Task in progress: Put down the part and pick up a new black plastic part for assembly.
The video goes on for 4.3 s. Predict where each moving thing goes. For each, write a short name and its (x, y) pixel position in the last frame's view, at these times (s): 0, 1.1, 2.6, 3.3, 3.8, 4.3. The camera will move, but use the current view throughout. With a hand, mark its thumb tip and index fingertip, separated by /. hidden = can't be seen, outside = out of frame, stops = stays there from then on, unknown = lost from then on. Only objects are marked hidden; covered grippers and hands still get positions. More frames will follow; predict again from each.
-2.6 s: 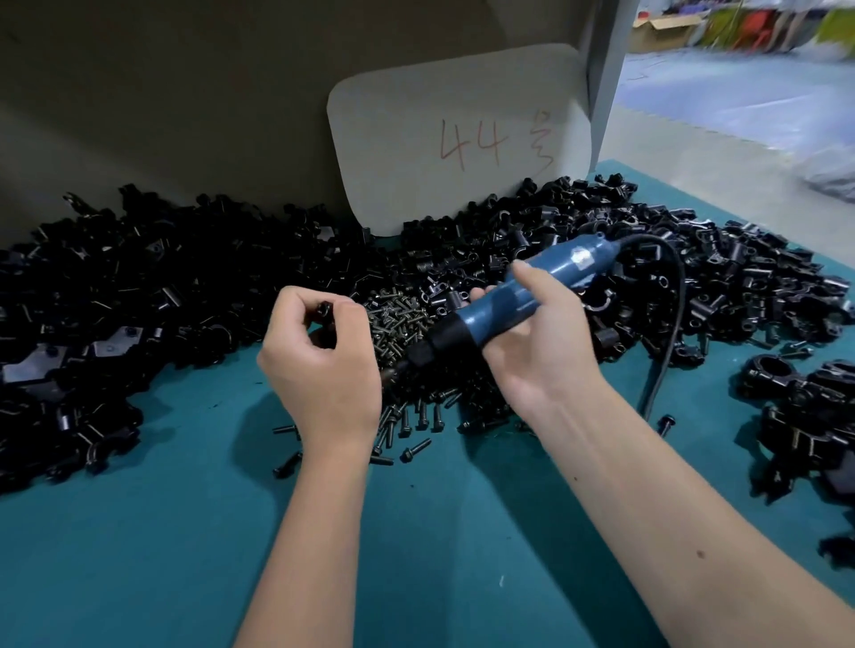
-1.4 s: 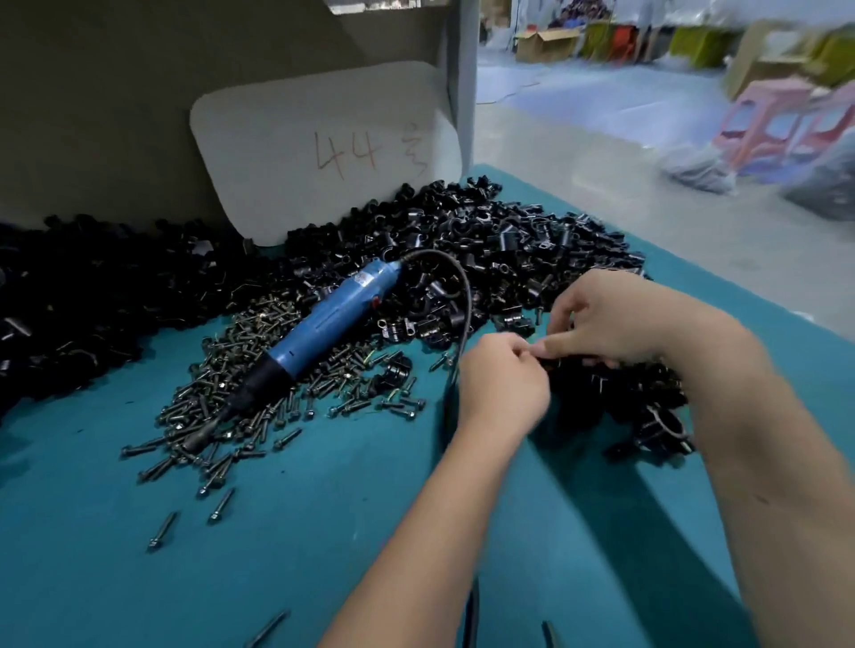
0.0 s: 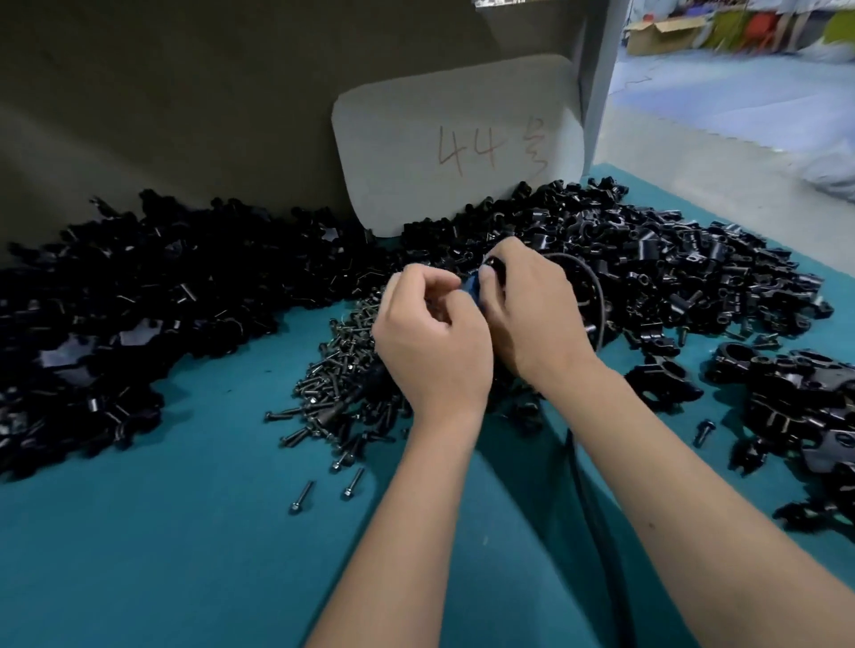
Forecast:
black plastic clamp body: hidden (308, 330) (419, 308) (430, 299) (436, 302) (443, 294)
black plastic clamp cap: (494, 271) (384, 278) (447, 282) (468, 284) (494, 271) (458, 271)
left hand: (442, 306)/(458, 295) (307, 327)/(285, 315) (399, 304)/(428, 292) (450, 311)/(452, 272) (470, 298)/(458, 270) (459, 292)/(452, 269)
right hand: (489, 263)/(492, 274) (365, 283)/(366, 251) (467, 284)/(456, 260) (474, 271)/(455, 258) (498, 246)/(493, 268) (473, 257)/(440, 269)

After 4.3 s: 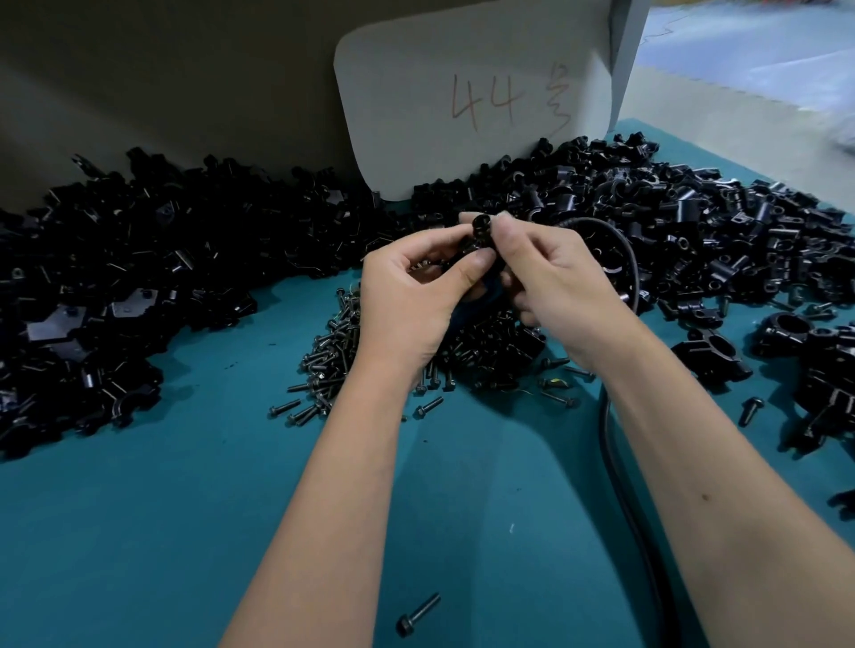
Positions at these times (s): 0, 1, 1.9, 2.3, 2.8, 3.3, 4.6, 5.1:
black plastic clamp body: (465, 259) (465, 256) (461, 260) (468, 260) (485, 262) (476, 260) (469, 266) (467, 268)
black plastic clamp cap: (482, 233) (476, 239) (472, 246) (474, 237) (483, 235) (482, 245) (475, 251) (476, 253)
dark metal screw: hidden (540, 375) (484, 245) (480, 231) (485, 224) (483, 235) (478, 242) (477, 247)
left hand: (483, 257)/(475, 230) (492, 261)/(472, 232) (486, 268)/(472, 240) (485, 261)/(477, 239) (494, 254)/(494, 248) (492, 272)/(476, 248) (484, 276)/(466, 251) (483, 279)/(469, 253)
right hand: (501, 216)/(462, 230) (536, 374)/(547, 350) (495, 241)/(492, 245) (487, 225)/(491, 226) (499, 218)/(492, 217) (497, 220)/(513, 273) (488, 229)/(509, 277) (485, 218)/(518, 288)

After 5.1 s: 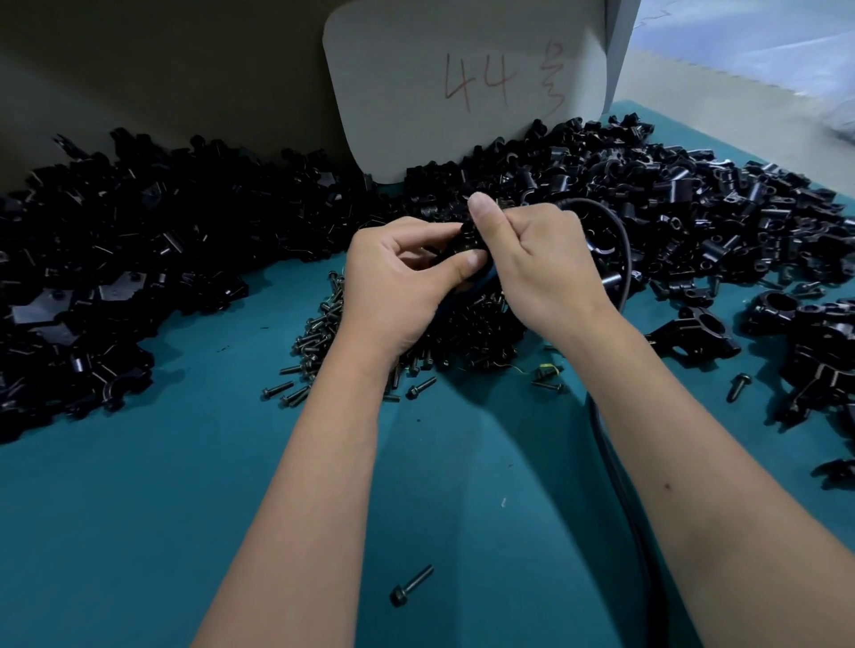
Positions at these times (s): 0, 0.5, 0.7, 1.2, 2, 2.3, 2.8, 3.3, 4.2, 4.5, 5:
black plastic clamp body: (460, 247) (385, 254) (387, 255) (405, 237) (447, 235) (453, 236) (451, 237) (449, 237) (433, 234) (423, 230) (425, 237)
black plastic clamp cap: (469, 233) (391, 223) (391, 224) (406, 216) (454, 205) (461, 207) (456, 210) (453, 209) (437, 213) (425, 208) (425, 221)
dark metal screw: (469, 224) (379, 208) (378, 212) (393, 212) (432, 194) (440, 197) (436, 200) (440, 200) (422, 205) (409, 200) (420, 220)
dark metal screw: hidden (418, 392) (406, 395) (468, 228) (492, 228) (492, 202) (474, 196) (473, 201) (456, 203) (446, 201) hidden
left hand: (476, 259)/(462, 232) (389, 221)/(386, 229) (399, 227)/(389, 232) (431, 242)/(409, 228) (467, 223)/(460, 204) (479, 227)/(466, 211) (475, 230)/(460, 217) (480, 230)/(465, 221) (463, 241)/(438, 223) (449, 236)/(427, 218) (463, 260)/(430, 239)
right hand: (477, 195)/(510, 266) (430, 403)/(428, 383) (403, 411)/(406, 380) (471, 216)/(472, 222) (479, 187)/(458, 183) (486, 181)/(468, 190) (475, 193)/(467, 196) (470, 191)/(474, 206) (461, 202)/(454, 205) (460, 205)/(445, 197) (445, 218)/(438, 203)

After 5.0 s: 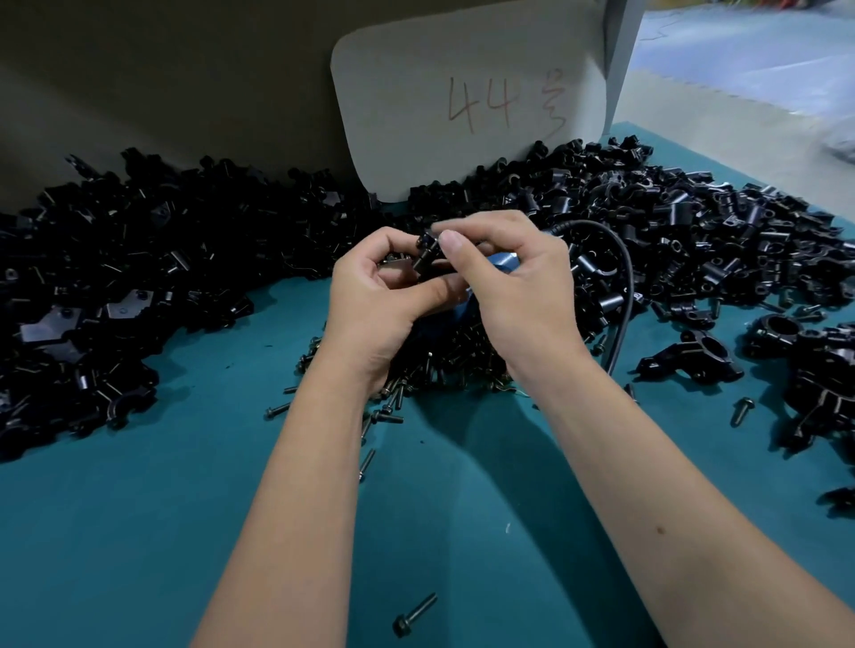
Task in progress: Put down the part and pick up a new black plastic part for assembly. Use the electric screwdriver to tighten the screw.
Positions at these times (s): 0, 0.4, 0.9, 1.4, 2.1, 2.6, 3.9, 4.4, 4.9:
blue corded electric screwdriver: (454, 307) (454, 307) (451, 308) (458, 288) (496, 270) (501, 265) (600, 279) (615, 275) (613, 279)
black plastic clamp body: (430, 261) (430, 273) (390, 261) (357, 295) (361, 299) (352, 300) (398, 338) (414, 330) (411, 331)
black plastic clamp cap: (430, 244) (435, 256) (398, 248) (362, 284) hidden hidden (401, 315) (413, 310) (410, 309)
dark metal screw: (425, 243) (402, 262) (393, 242) hidden hidden hidden hidden hidden hidden
left hand: (467, 283)/(435, 262) (464, 299)/(438, 274) (424, 274)/(397, 237) (360, 280)/(355, 280) (393, 279)/(386, 289) (386, 309)/(383, 306) (417, 328)/(415, 325) (438, 325)/(438, 322) (432, 324)/(430, 320)
right hand: (449, 242)/(443, 228) (449, 242)/(455, 259) (461, 242)/(470, 263) (414, 287)/(445, 270) (478, 202)/(485, 224) (473, 206)/(494, 221) (613, 208)/(608, 237) (613, 221)/(619, 242) (611, 226)/(613, 250)

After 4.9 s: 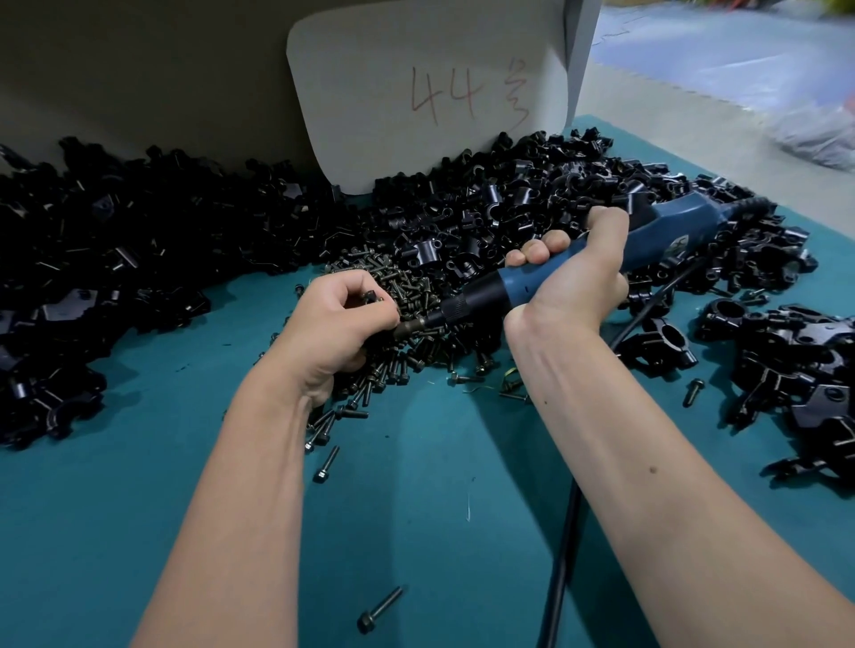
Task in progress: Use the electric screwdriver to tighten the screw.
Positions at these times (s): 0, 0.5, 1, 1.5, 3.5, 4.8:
black plastic clamp body: (374, 325) (377, 324) (380, 326) (376, 325) (392, 314) (383, 315)
left hand: (396, 317)/(392, 313) (399, 319)/(393, 310) (402, 319)/(395, 308) (399, 324)/(395, 317) (413, 322)/(411, 319) (406, 323)/(384, 295)
right hand: (568, 215)/(572, 239) (569, 215)/(571, 240) (570, 216)/(574, 238) (560, 217)/(567, 241) (600, 216)/(587, 244) unknown

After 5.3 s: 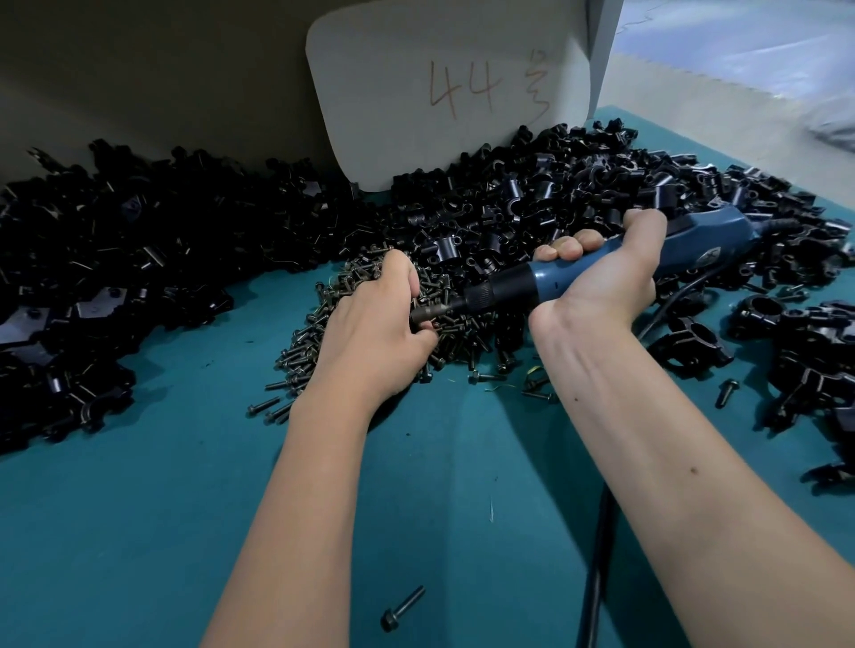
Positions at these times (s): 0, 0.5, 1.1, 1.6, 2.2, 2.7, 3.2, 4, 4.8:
blue corded electric screwdriver: (588, 270) (586, 268) (606, 252) (643, 232) (592, 206) (590, 218) (589, 221) (488, 263) (470, 294)
black plastic clamp body: (410, 318) (410, 318) (418, 314) (356, 310) (384, 342) (388, 343) (389, 343) (363, 292) (604, 274)
black plastic clamp cap: hidden hidden hidden hidden (391, 337) (394, 337) (394, 336) (371, 279) (594, 256)
left hand: (423, 323)/(411, 295) (420, 321)/(407, 293) (432, 323)/(420, 294) (394, 285)/(362, 298) (389, 312)/(387, 325) (397, 310)/(394, 326) (398, 312)/(396, 324) (371, 256)/(368, 268) (598, 252)/(596, 258)
right hand: (607, 213)/(602, 238) (603, 216)/(594, 236) (618, 192)/(614, 219) (680, 135)/(655, 186) (595, 116)/(579, 179) (602, 131)/(588, 178) (589, 140)/(584, 187) (467, 232)/(503, 224) (594, 229)/(606, 273)

